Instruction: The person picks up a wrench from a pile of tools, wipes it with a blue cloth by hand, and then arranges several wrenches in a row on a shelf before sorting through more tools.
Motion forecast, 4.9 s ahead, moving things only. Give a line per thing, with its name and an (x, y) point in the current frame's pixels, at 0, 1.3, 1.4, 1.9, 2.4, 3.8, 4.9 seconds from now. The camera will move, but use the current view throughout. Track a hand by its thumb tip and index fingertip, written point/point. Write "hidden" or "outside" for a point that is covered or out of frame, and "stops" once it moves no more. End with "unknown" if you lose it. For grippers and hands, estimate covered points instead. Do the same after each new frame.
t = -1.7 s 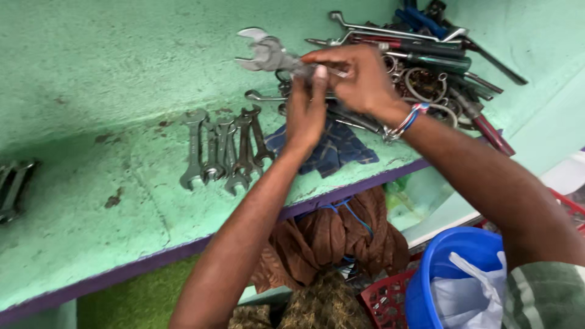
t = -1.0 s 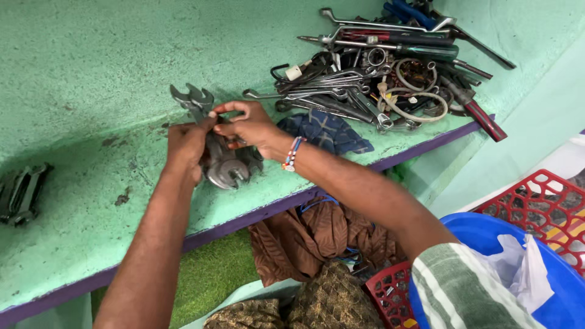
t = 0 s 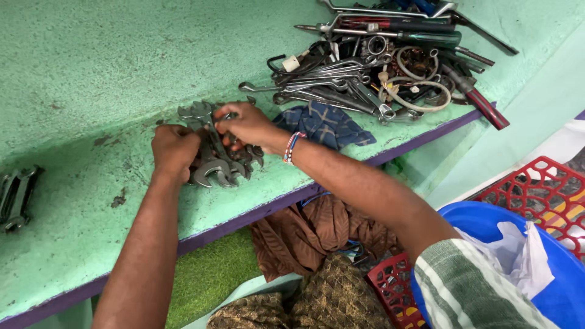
left hand: (204, 130)/(197, 140) (199, 129)/(195, 123) (210, 129)/(201, 119) (218, 129)/(204, 118) (318, 77)/(317, 71) (357, 54)/(347, 38) (356, 58)/(344, 42)
right hand: (218, 127)/(216, 118) (228, 140)/(227, 130) (228, 143)/(227, 133) (249, 131)/(252, 125) (317, 125)/(313, 120) (371, 7)/(375, 0) outside

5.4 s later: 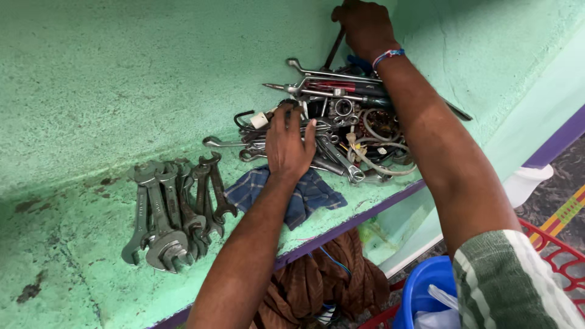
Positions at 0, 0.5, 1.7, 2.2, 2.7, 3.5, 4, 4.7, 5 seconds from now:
dark open-end wrench: (335, 48) hidden (158, 195) (200, 201) (202, 199) hidden hidden hidden hidden
left hand: (313, 123)/(301, 108) (313, 120)/(288, 92) (165, 213)/(160, 184) (202, 198)/(190, 192) (199, 206)/(185, 197) (238, 169)/(246, 164) (331, 128)/(324, 109) (333, 136)/(323, 114) (330, 137)/(321, 114)

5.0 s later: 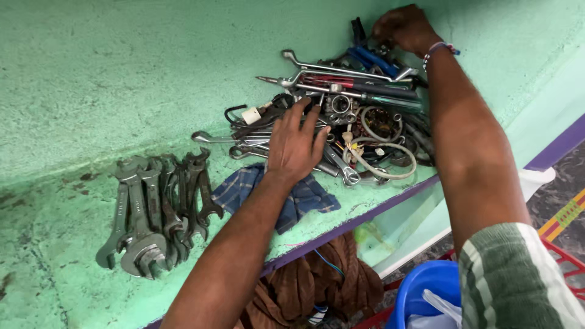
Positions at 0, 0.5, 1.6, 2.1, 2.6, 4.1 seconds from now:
dark open-end wrench: hidden hidden (222, 174) (182, 190) (177, 199) hidden
blue checked cloth: (288, 197) (288, 197) (288, 197) (288, 197) (288, 197) (284, 209)
left hand: (326, 130)/(316, 106) (322, 127)/(307, 94) (223, 203)/(228, 199) (126, 184)/(128, 174) (148, 196)/(152, 178) (152, 200)/(145, 180)

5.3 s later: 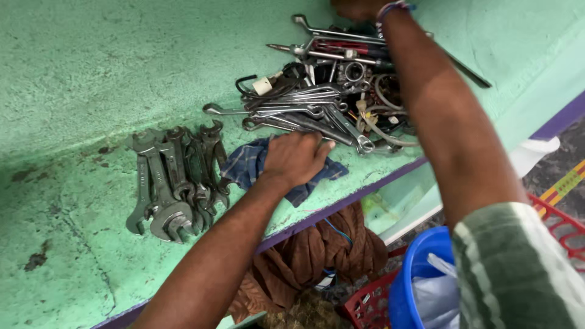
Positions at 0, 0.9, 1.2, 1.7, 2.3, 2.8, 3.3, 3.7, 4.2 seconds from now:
right hand: (334, 11)/(343, 8) (325, 23)/(333, 25) (322, 22)/(331, 26) unknown

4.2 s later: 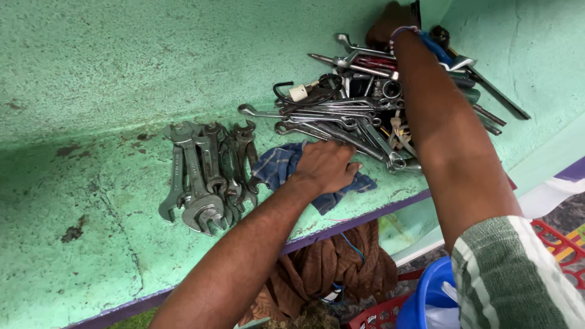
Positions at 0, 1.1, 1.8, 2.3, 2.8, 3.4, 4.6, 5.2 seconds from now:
left hand: (358, 167)/(346, 161) (357, 169)/(345, 162) (357, 168)/(345, 161) (356, 169)/(344, 163) (358, 169)/(347, 160) (358, 167)/(346, 160) (356, 164)/(350, 157) (299, 158)/(284, 118)
right hand: (365, 43)/(385, 32) (366, 47)/(374, 40) (365, 48)/(374, 44) (367, 44)/(376, 41) (367, 40)/(375, 42) (365, 53)/(371, 51) (387, 15)/(391, 19) (317, 92)/(324, 82)

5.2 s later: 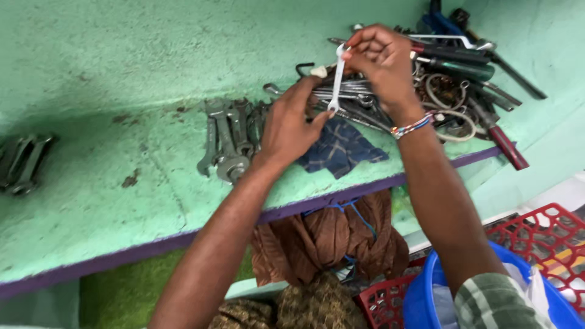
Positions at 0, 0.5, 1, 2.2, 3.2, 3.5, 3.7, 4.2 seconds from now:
small shiny wrench: (337, 80) (281, 114) (274, 116) (307, 154) (314, 157) stops
blue checked cloth: (338, 149) (338, 149) (312, 146) (326, 143) (324, 138) (325, 137) (324, 138) (326, 146)
left hand: (327, 111)/(316, 75) (278, 139)/(274, 121) (260, 139)/(260, 128) (300, 161)/(306, 156) (312, 170)/(310, 171) (311, 169)/(310, 171) stops
right hand: (345, 53)/(350, 44) (295, 92)/(300, 85) (293, 150)/(310, 138) (318, 140)/(319, 128) (331, 121)/(331, 131) (344, 123)/(346, 119) (341, 126)/(334, 119) (336, 138)/(326, 131)

